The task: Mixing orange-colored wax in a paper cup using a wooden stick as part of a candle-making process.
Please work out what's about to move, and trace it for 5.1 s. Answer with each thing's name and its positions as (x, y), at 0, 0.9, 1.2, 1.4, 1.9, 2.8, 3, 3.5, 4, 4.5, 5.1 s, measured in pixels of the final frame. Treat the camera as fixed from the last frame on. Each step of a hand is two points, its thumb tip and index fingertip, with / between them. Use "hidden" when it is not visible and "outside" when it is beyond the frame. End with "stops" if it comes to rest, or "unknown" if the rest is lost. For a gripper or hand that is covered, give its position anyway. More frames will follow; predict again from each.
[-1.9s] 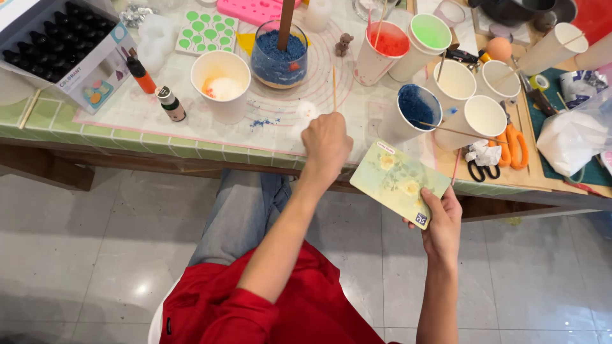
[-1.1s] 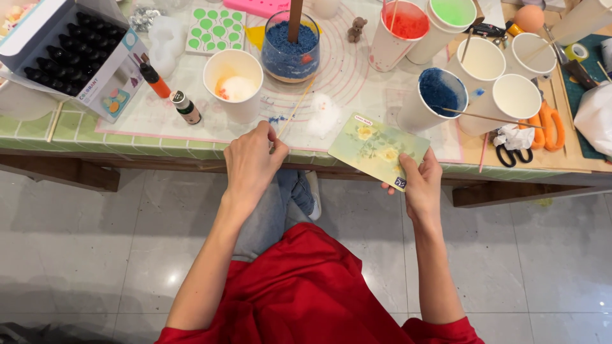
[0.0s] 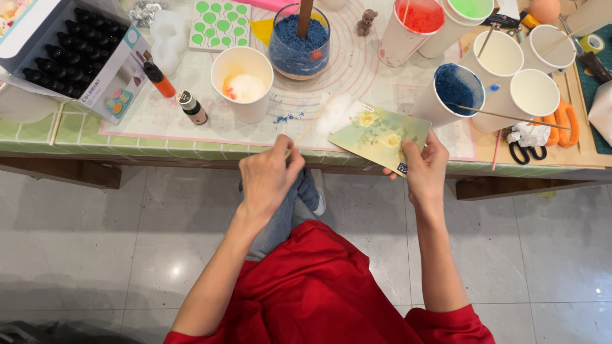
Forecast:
green floral card: (381, 137) (376, 136) (376, 136) (380, 137) (375, 135) (352, 104) (326, 75) (292, 53) (294, 47) (392, 102) (347, 89)
thin wooden stick: (308, 129) (317, 134) (324, 135) (307, 128) (327, 139) (293, 138) (293, 137) (293, 133) (289, 132) (291, 120) (298, 121)
left hand: (297, 150)/(290, 151) (303, 166)/(297, 171) (310, 166)/(305, 171) (293, 160)/(289, 166) (310, 169)/(307, 175) (285, 161)/(279, 163) (285, 160)/(279, 163) (285, 160)/(279, 162) (282, 156)/(276, 159) (276, 149)/(271, 152) (278, 154)/(273, 153)
right hand: (406, 140)/(402, 120) (402, 137)/(400, 114) (402, 139)/(400, 117) (406, 139)/(403, 118) (398, 139)/(396, 119) (381, 109)/(377, 97) (357, 82)/(354, 65) (319, 57)/(320, 27) (326, 54)/(330, 22) (423, 116)/(426, 94) (366, 76)/(337, 65)

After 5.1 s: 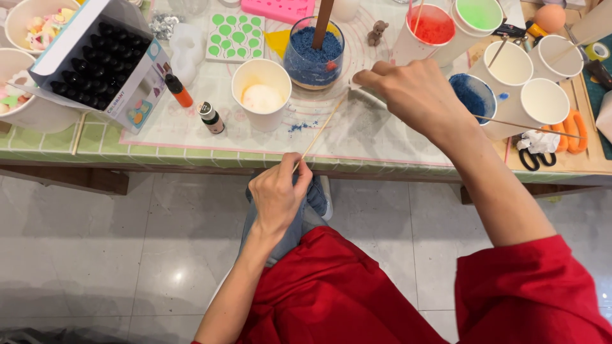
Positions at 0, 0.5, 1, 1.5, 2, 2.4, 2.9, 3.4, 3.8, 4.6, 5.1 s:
green floral card: (371, 97) (382, 112) (366, 122) (370, 115) (374, 100) (371, 106) (353, 132) (353, 133) (391, 108) (436, 158) (430, 150)
thin wooden stick: (322, 129) (309, 125) (312, 127) (314, 126) (322, 129) (316, 125) (315, 126) (315, 127) (324, 131) (316, 139) (320, 146)
left hand: (302, 160)/(298, 160) (291, 158)/(285, 160) (293, 160)/(287, 162) (293, 160)/(288, 162) (305, 155)/(300, 154) (297, 153)/(292, 152) (296, 154)/(290, 154) (296, 156)/(291, 155) (305, 160)/(299, 160) (303, 164)/(297, 167) (308, 168)/(302, 171)
right hand: (390, 85)/(361, 75) (410, 106)/(373, 95) (400, 125)/(363, 112) (405, 119)/(370, 105) (404, 101)/(372, 90) (407, 110)/(367, 94) (385, 135)/(351, 124) (386, 136)/(351, 124) (431, 127)/(397, 100) (467, 158)/(461, 149) (461, 146)/(452, 138)

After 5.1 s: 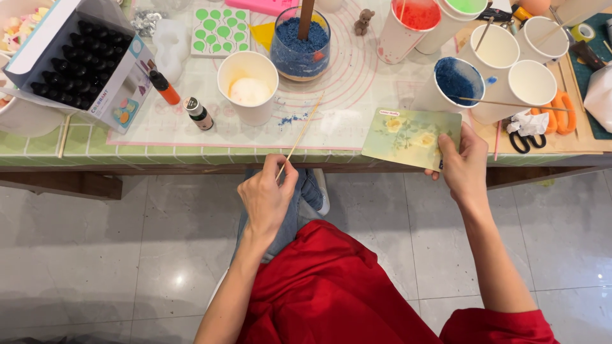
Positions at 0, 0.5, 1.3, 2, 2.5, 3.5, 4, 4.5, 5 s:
green floral card: (411, 139) (388, 134) (380, 137) (383, 137) (382, 137) (379, 133) (308, 65) (278, 49) (380, 93)
thin wooden stick: (299, 139) (300, 136) (322, 142) (321, 146) (326, 149) (302, 141) (299, 142) (299, 137) (290, 137)
left hand: (288, 162)/(282, 164) (288, 164)/(282, 167) (312, 173)/(308, 175) (309, 179)/(307, 184) (316, 181)/(314, 185) (294, 169)/(289, 171) (290, 169)/(286, 171) (289, 167)/(283, 170) (277, 168)/(273, 165)
right hand: (441, 134)/(433, 126) (417, 126)/(408, 119) (408, 134)/(400, 123) (412, 132)/(402, 124) (412, 133)/(402, 126) (405, 135)/(401, 124) (341, 64)/(338, 54) (310, 53)/(312, 29) (407, 106)/(413, 90)

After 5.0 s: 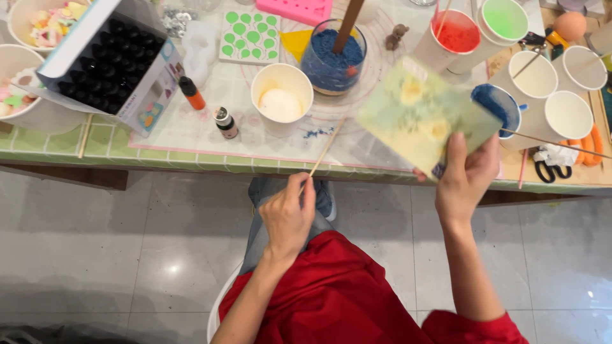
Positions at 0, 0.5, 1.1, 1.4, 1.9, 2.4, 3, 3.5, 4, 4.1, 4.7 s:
green floral card: (427, 115) (421, 164) (413, 156) (412, 156) (410, 154) (417, 157) (414, 157) (396, 104) (339, 59) (398, 56) (426, 126)
thin wooden stick: (326, 150) (332, 156) (351, 161) (363, 169) (369, 169) (346, 160) (348, 155) (335, 161) (341, 149) (342, 149) (351, 149)
left hand: (311, 181)/(306, 178) (316, 191)/(312, 189) (337, 199)/(335, 196) (345, 206)/(345, 205) (352, 206)/(351, 204) (334, 198)/(332, 196) (334, 190)/(333, 188) (325, 185)/(322, 184) (324, 183)/(322, 180) (323, 181)/(320, 178) (334, 183)/(332, 173)
right hand: (457, 131)/(464, 114) (458, 170)/(450, 160) (454, 159)/(446, 147) (453, 160)/(444, 147) (453, 160)/(443, 148) (460, 163)/(451, 150) (451, 169)/(447, 156) (445, 125)/(441, 108) (394, 85)/(401, 56) (441, 92)/(459, 62) (455, 162)/(456, 144)

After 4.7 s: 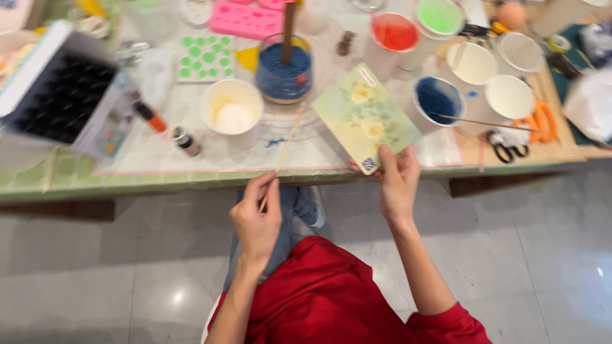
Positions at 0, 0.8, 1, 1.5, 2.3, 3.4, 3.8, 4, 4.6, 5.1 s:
green floral card: (365, 118) (76, 11) outside (77, 28) stops
thin wooden stick: (286, 148) (286, 164) (287, 181) (288, 145) (230, 140) (229, 123) (231, 126) (242, 130) (227, 130) (228, 133)
paper cup of orange and white wax: (233, 112) (233, 112) (233, 112) (233, 112) (233, 139) (250, 133) stops
left hand: (275, 183)/(272, 174) (288, 167)/(286, 162) (291, 176)/(288, 164) (269, 184)/(273, 177) (216, 126)/(215, 130) (223, 109)/(223, 106) (231, 109)/(231, 104) (246, 116)/(242, 115) (228, 115)/(222, 121) (221, 113)/(213, 124)
right hand: (384, 146)/(385, 130) (80, 32)/(77, 35) outside/(1, 7) outside (218, 154)/(245, 99) (235, 159)/(247, 104) stops

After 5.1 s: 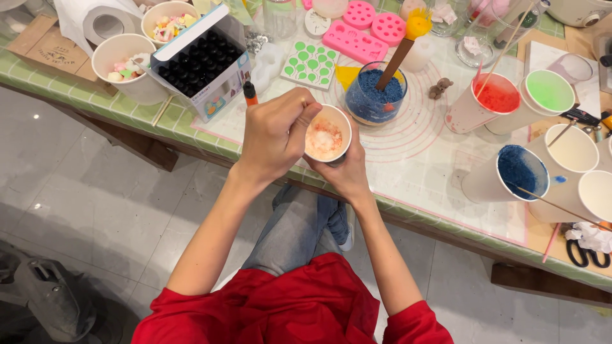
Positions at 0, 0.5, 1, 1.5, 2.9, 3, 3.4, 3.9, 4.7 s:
left hand: (318, 105)/(308, 112) (317, 105)/(308, 113) (316, 106)/(307, 115) (323, 114)/(315, 119) (321, 119)/(317, 121) (315, 110)/(305, 120) (322, 120)/(318, 123) (321, 122)/(316, 126) (314, 115)/(305, 122)

